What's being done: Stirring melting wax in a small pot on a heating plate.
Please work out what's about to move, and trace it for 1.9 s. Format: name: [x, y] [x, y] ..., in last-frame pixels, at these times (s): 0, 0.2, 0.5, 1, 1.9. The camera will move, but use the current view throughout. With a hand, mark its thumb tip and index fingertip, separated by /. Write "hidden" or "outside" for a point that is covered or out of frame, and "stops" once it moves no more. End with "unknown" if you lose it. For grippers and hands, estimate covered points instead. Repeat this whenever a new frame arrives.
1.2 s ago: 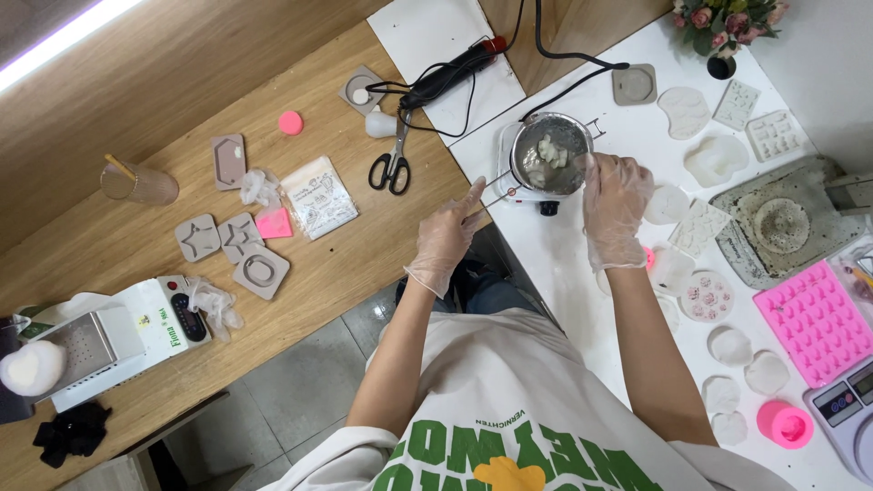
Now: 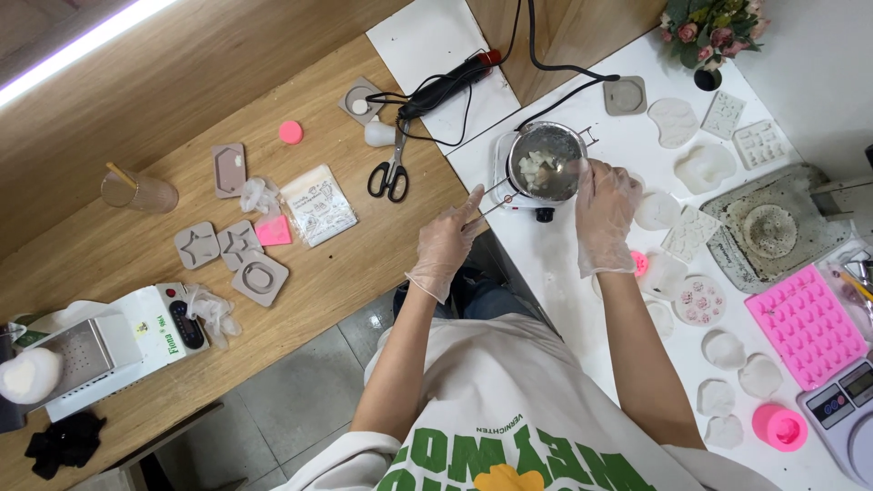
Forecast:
small metal stirring spoon: [584, 172] [589, 177] [564, 182] [568, 171] [571, 174]
right hand: [581, 164]/[580, 168] [583, 165]/[577, 171] [566, 178]/[566, 185] [568, 163]/[565, 168] [576, 167]/[579, 173]

